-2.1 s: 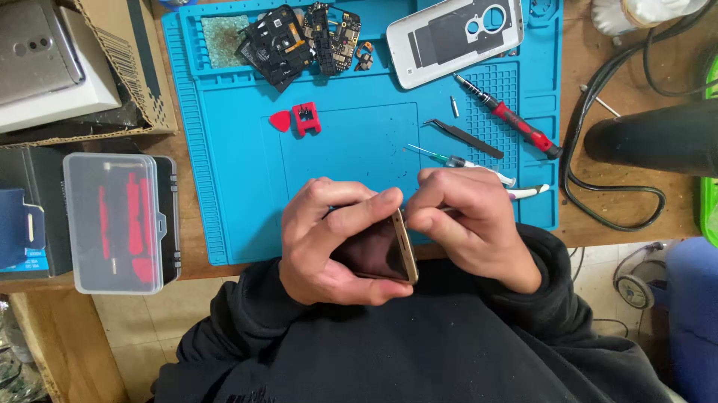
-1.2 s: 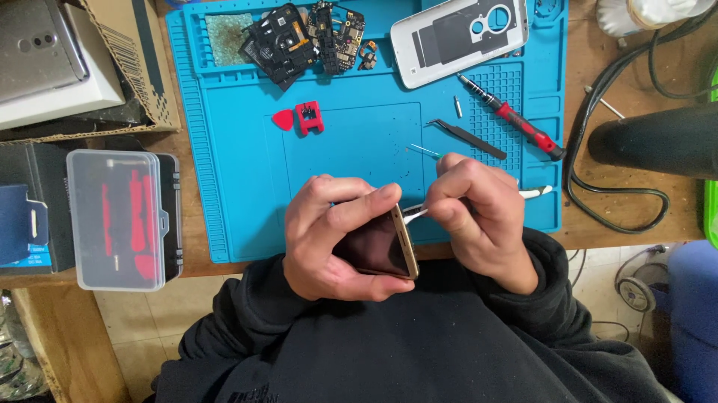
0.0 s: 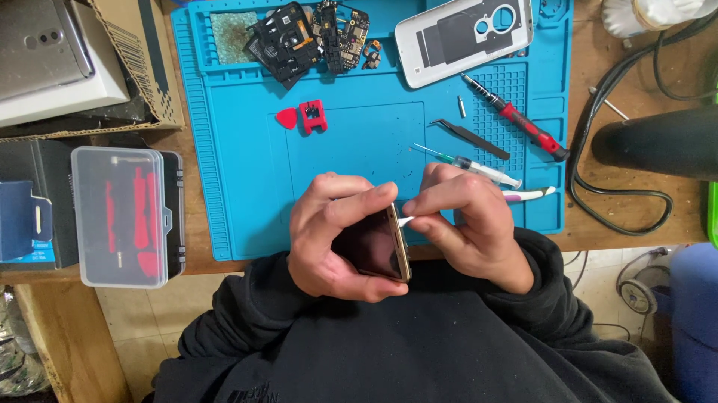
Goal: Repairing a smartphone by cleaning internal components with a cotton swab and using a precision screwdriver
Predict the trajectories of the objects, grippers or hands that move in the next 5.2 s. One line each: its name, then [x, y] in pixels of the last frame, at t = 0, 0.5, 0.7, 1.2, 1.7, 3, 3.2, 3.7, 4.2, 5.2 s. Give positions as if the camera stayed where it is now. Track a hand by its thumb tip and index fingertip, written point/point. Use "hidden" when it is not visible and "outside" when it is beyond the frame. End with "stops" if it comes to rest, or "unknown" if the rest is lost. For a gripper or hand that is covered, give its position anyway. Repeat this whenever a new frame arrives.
opened smartphone chassis: [374, 241] [378, 242] [379, 244] [366, 232] [337, 222] [356, 223] [357, 225] [360, 227] [349, 224] [358, 234]
white cotton swab: [413, 218] [415, 222] [416, 225] [433, 205] [439, 181] [407, 182] [399, 180] [387, 185] [431, 168] [413, 184]
left hand: [404, 293]/[384, 192] [410, 293]/[389, 195] [411, 295]/[392, 197] [382, 286]/[377, 180] [287, 181]/[369, 142] [316, 201]/[384, 155] [319, 204]/[380, 157] [327, 211]/[384, 162] [303, 179]/[383, 150] [348, 204]/[397, 186]
right hand: [416, 222]/[414, 210] [421, 224]/[416, 215] [417, 230]/[418, 213] [433, 203]/[425, 207] [429, 185]/[442, 175] [403, 173]/[411, 173] [397, 180]/[413, 174] [393, 197]/[432, 202] [431, 168]/[451, 166] [383, 191]/[409, 181]

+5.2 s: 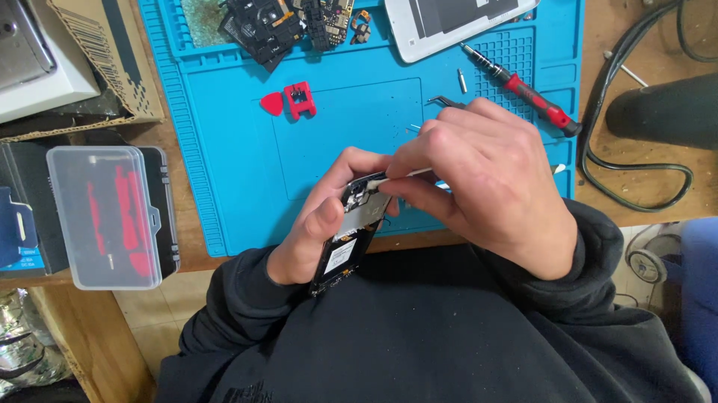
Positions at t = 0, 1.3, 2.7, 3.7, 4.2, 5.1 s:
white cotton swab: [408, 175] [349, 200] [355, 198] [357, 197] [345, 213] [409, 173]
left hand: [335, 202]/[392, 174] [299, 181]/[382, 148] [301, 201]/[382, 153] [304, 205]/[387, 153] [301, 206]/[384, 153] [295, 196]/[387, 155]
right hand: [375, 183]/[403, 171] [345, 206]/[372, 193] [354, 200]/[376, 196] [354, 199]/[380, 200] [347, 224]/[361, 209] [393, 177]/[410, 160]

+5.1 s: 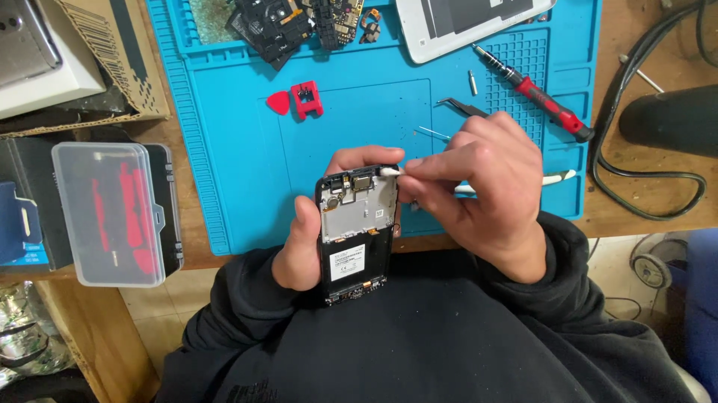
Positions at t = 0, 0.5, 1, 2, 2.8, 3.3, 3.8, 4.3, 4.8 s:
opened smartphone chassis: [358, 234] [358, 234] [362, 238] [351, 222] [349, 222] [319, 200] [293, 177] [294, 156] [291, 155]
white cotton swab: [417, 178] [417, 182] [388, 196] [406, 201] [432, 175] [447, 184] [366, 290] [367, 277] [364, 274]
left hand: [302, 202]/[395, 159] [305, 199]/[396, 157] [335, 214]/[405, 170] [297, 181]/[388, 141] [294, 185]/[386, 141] [251, 156]/[343, 108] [205, 153]/[285, 73] [227, 178]/[342, 93] [226, 175]/[344, 94]
right hand: [401, 182]/[418, 164] [402, 180]/[418, 175] [386, 190]/[399, 186] [392, 204]/[410, 189] [413, 175]/[435, 168] [446, 185]/[453, 181] [360, 304]/[366, 288] [363, 288]/[373, 276] [357, 287]/[370, 275]

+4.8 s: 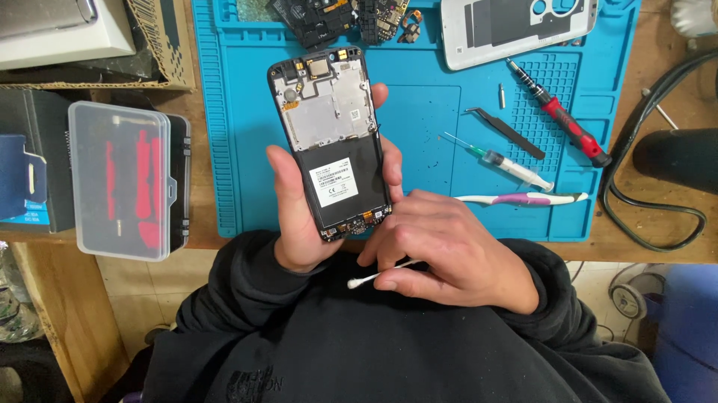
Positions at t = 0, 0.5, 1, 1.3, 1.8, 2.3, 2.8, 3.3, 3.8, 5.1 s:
opened smartphone chassis: [329, 143] [331, 145] [331, 144] [331, 143] [332, 142] [331, 142] [330, 141] [333, 141] [335, 155] [335, 160]
white cotton swab: [386, 271] [383, 265] [382, 261] [382, 259] [379, 256] [379, 254] [381, 259] [396, 230] [423, 190] [401, 193]
left hand: [266, 155]/[385, 90] [273, 159]/[386, 96] [279, 157]/[386, 96] [278, 157]/[387, 95] [281, 159]/[386, 96] [283, 157]/[386, 95] [275, 152]/[385, 94] [274, 146]/[389, 95] [283, 163]/[380, 90] [308, 186]/[360, 118]
right hand: [381, 283]/[389, 272] [377, 276]/[382, 268] [374, 271]/[381, 265] [375, 268]/[380, 261] [375, 266]/[379, 259] [374, 264]/[378, 256] [372, 271]/[380, 262] [400, 233]/[402, 221] [434, 205]/[395, 213] [377, 205]/[392, 200]

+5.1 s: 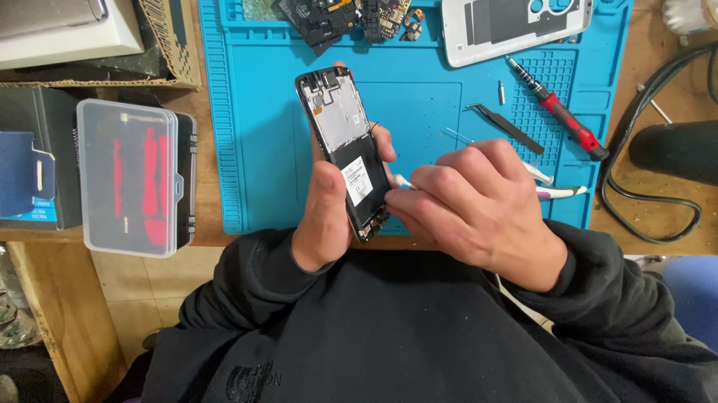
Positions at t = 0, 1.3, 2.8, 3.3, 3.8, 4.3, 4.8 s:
opened smartphone chassis: [344, 151] [344, 146] [357, 150] [357, 148] [365, 152] [342, 146] [342, 148]
white cotton swab: [407, 185] [403, 179] [395, 174] [420, 157] [423, 151] [426, 147] hidden
left hand: [320, 174]/[367, 112] [305, 155]/[389, 155] [322, 156]/[400, 164] [312, 137]/[396, 128] [311, 141]/[417, 139] [287, 135]/[383, 103] [286, 137]/[370, 91]
right hand: [384, 197]/[398, 192] [381, 208]/[390, 194] [402, 181]/[414, 198] [399, 231]/[412, 182] [391, 185]/[412, 169] [423, 172]/[436, 190] [439, 168]/[445, 183]

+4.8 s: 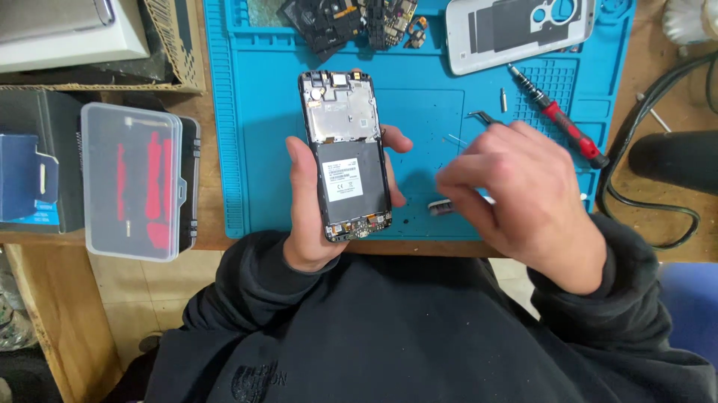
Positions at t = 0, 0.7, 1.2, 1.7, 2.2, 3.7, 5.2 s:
opened smartphone chassis: [346, 154] [365, 154] [372, 150] [377, 149] [375, 147] [368, 145] [341, 140]
white cotton swab: hidden hidden [462, 195] [457, 198] [461, 198] [436, 181] [428, 170]
left hand: [291, 144]/[374, 98] [328, 151]/[398, 111] [406, 208]/[407, 116] [406, 200]/[416, 127] [402, 195]/[411, 122] [376, 164]/[400, 117] [335, 212]/[388, 142]
right hand: [442, 175]/[447, 190] [391, 212]/[405, 207] [413, 208]/[442, 184] [475, 190]/[468, 199] [471, 191]/[475, 197] [455, 184]/[448, 181] [393, 229]/[406, 194]

